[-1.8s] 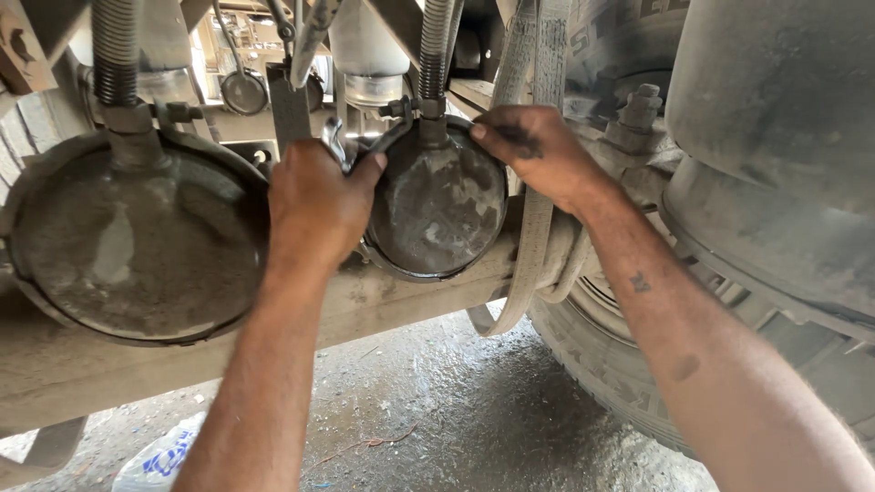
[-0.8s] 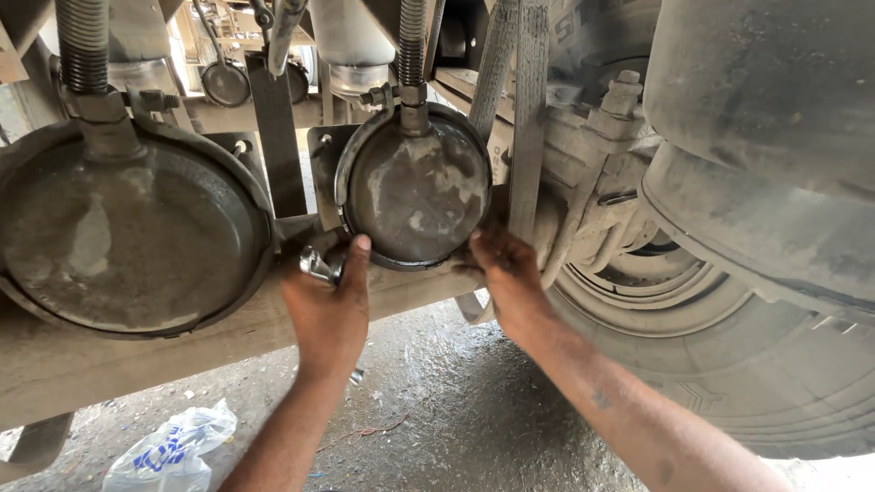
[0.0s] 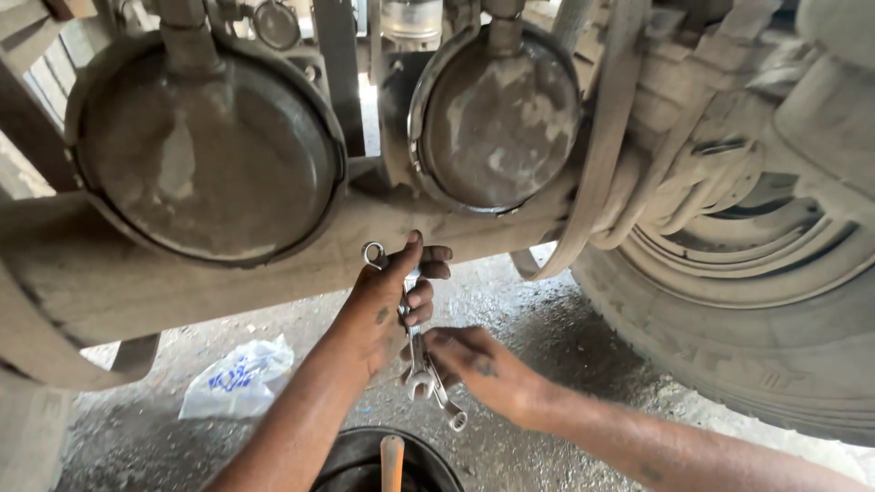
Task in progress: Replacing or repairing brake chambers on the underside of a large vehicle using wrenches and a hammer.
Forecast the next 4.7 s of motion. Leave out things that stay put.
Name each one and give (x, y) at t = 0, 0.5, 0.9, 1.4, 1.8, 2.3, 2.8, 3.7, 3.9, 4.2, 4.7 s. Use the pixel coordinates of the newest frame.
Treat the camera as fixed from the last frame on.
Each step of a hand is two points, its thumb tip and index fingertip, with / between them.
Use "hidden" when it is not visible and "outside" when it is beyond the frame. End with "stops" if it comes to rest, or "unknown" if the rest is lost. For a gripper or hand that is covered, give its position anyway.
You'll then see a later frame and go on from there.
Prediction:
silver offset ring wrench: (414, 335) (450, 327) (449, 309) (552, 221) (552, 205) (504, 221) (540, 265) (449, 162) outside outside outside
silver open-end wrench: (416, 342) (455, 316) (451, 310) (412, 204) (451, 214) (515, 222) (544, 214) (601, 146) (666, 92) (614, 111) (627, 96)
left hand: (417, 240)/(444, 261) (428, 241)/(457, 283) (469, 305)/(459, 307) (420, 192)/(435, 233) (427, 165)/(460, 212) (452, 183)/(443, 215) (469, 250)/(504, 210) (469, 145)/(479, 189) outside/(397, 9) outside outside
right hand: (433, 336)/(427, 344) (448, 353)/(456, 378) (464, 342)/(468, 357) (561, 261)/(538, 271) (553, 255)/(538, 222) (506, 275)/(518, 302) (567, 243)/(532, 269) (602, 192)/(571, 226) (666, 116)/(616, 130) (660, 120)/(615, 150) (643, 110)/(644, 111)

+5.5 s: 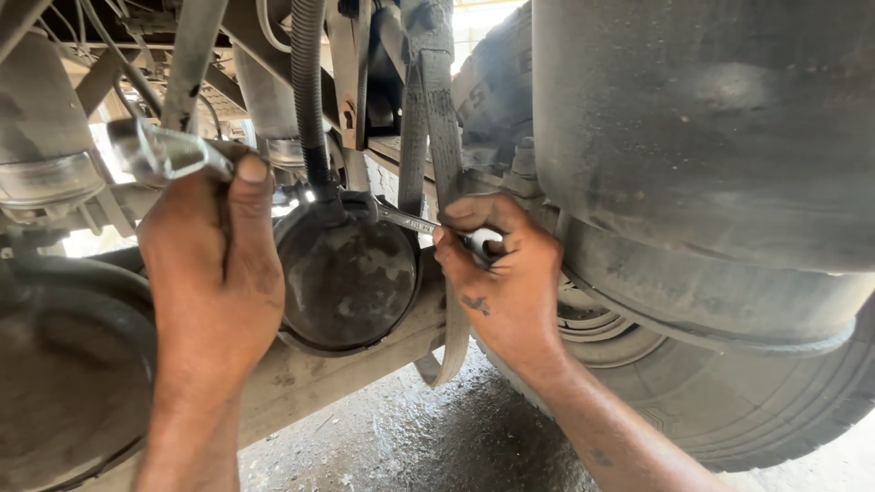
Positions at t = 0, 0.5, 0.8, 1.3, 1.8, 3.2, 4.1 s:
silver offset ring wrench: (212, 164) (256, 133) (258, 153) (252, 146) (242, 152) (247, 171) (326, 290)
silver open-end wrench: (427, 227) (384, 150) (362, 137) (343, 118) (356, 119) hidden (349, 158)
left hand: (247, 165)/(258, 221) (282, 141)/(284, 183) (282, 162)/(284, 189) (283, 161)/(289, 178) (268, 168)/(273, 190) (315, 156)/(303, 172) (428, 371)/(379, 380)
right hand: (441, 232)/(447, 217) (398, 128)/(401, 115) (371, 110)/(377, 94) (352, 89)/(342, 30) (376, 141)/(372, 138) (355, 78)/(327, 76) (382, 48)/(371, 108)

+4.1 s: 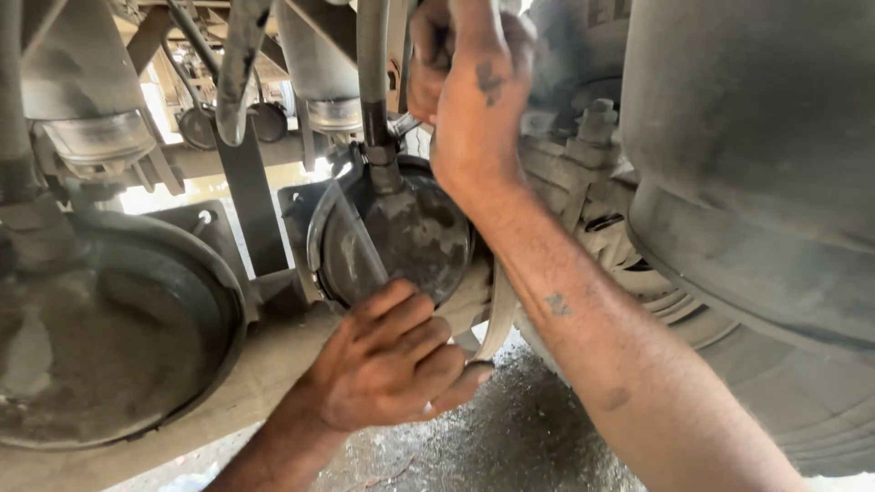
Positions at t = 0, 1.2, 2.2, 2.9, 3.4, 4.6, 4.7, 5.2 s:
silver offset ring wrench: (376, 271) (313, 70) (318, 215) (356, 229) (379, 237) hidden hidden (366, 202)
left hand: (486, 365)/(433, 371) (392, 10)/(408, 71) (367, 220)/(365, 230) (387, 6)/(388, 117) (477, 297)/(448, 323) outside/(367, 119) outside/(375, 119) (439, 184)/(444, 252)
right hand: outside/(438, 62) outside/(449, 62) outside/(448, 65) outside/(468, 74) (481, 17)/(436, 52) outside/(449, 61) outside/(448, 65) outside/(425, 63)

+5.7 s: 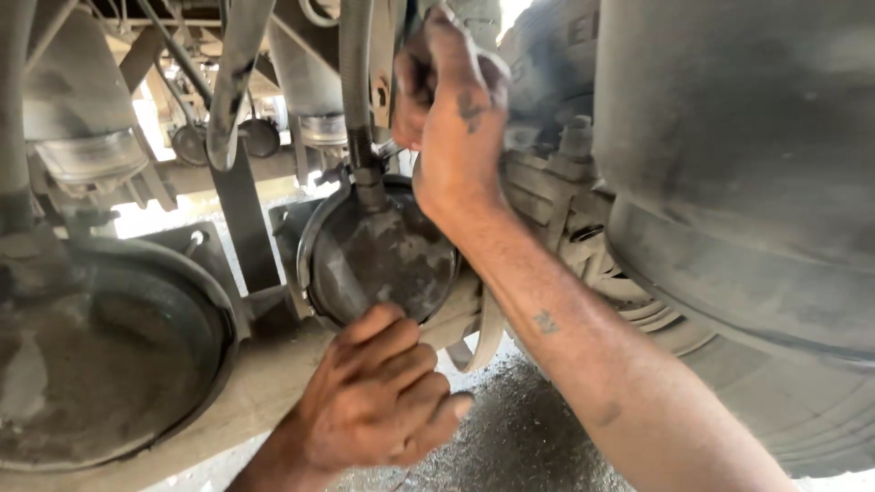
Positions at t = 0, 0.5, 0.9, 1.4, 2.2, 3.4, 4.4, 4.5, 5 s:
silver offset ring wrench: (358, 298) hidden hidden hidden hidden (372, 255) hidden hidden (370, 233)
silver open-end wrench: (391, 148) (394, 147) (399, 147) (405, 147) (409, 145) (400, 144) (390, 147) (391, 145) (397, 135)
left hand: (465, 390)/(424, 402) (259, 141)/(320, 231) (317, 80)/(336, 179) (433, 211)/(444, 290) (342, 239)/(371, 266) (485, 346)/(467, 373) (252, 28)/(315, 120) outside/(346, 121) (453, 300)/(447, 346)
right hand: (444, 25)/(415, 83) (449, 19)/(425, 89) (453, 20)/(436, 93) (451, 28)/(428, 94) (460, 17)/(431, 93) (467, 30)/(441, 93) (451, 14)/(428, 95) (451, 13)/(428, 91) (458, 9)/(431, 81)

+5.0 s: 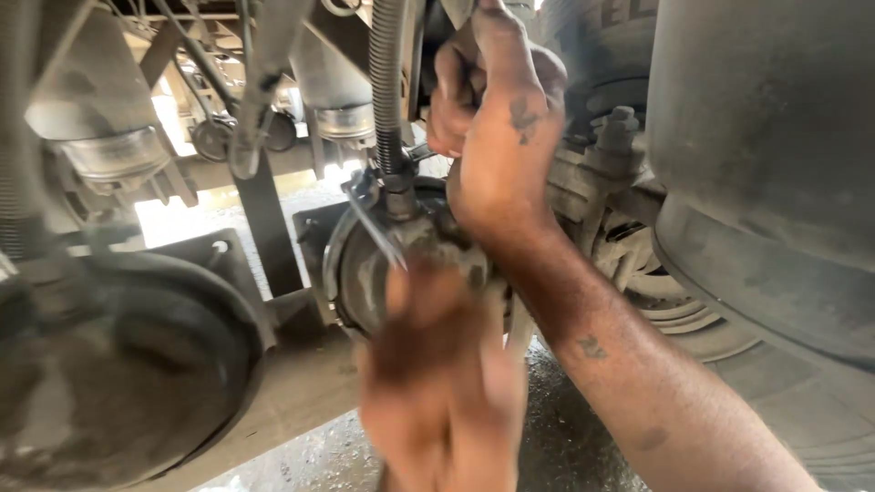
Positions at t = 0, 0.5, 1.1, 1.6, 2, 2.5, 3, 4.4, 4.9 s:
silver offset ring wrench: (399, 262) (392, 296) (402, 298) (409, 299) (414, 300) hidden hidden (353, 287) hidden
left hand: (493, 340)/(483, 382) (508, 403)/(466, 423) (323, 372)/(371, 354) (381, 50)/(408, 219) (505, 396)/(465, 414) (339, 276)/(364, 320) outside/(357, 119) (472, 382)/(440, 403) (235, 76)/(333, 150)
right hand: (490, 13)/(460, 91) outside/(450, 88) (484, 20)/(455, 100) (471, 22)/(439, 84) (471, 41)/(443, 101) (492, 6)/(457, 88) (487, 2)/(470, 88) (477, 17)/(453, 84) (477, 8)/(454, 87)

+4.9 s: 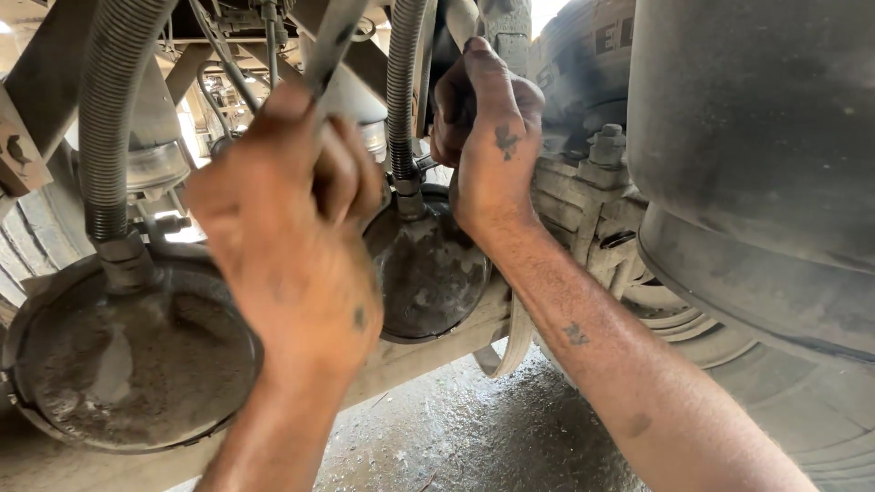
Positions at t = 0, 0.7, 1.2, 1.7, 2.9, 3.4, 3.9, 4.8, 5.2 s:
silver offset ring wrench: hidden hidden (421, 301) (359, 294) hidden (409, 202) (399, 215) (382, 236) (332, 119)
left hand: (288, 117)/(359, 174) (411, 115)/(434, 216) (512, 393)/(487, 403) (473, 379)/(451, 391) (430, 112)/(434, 217) (452, 251)/(466, 304) unknown

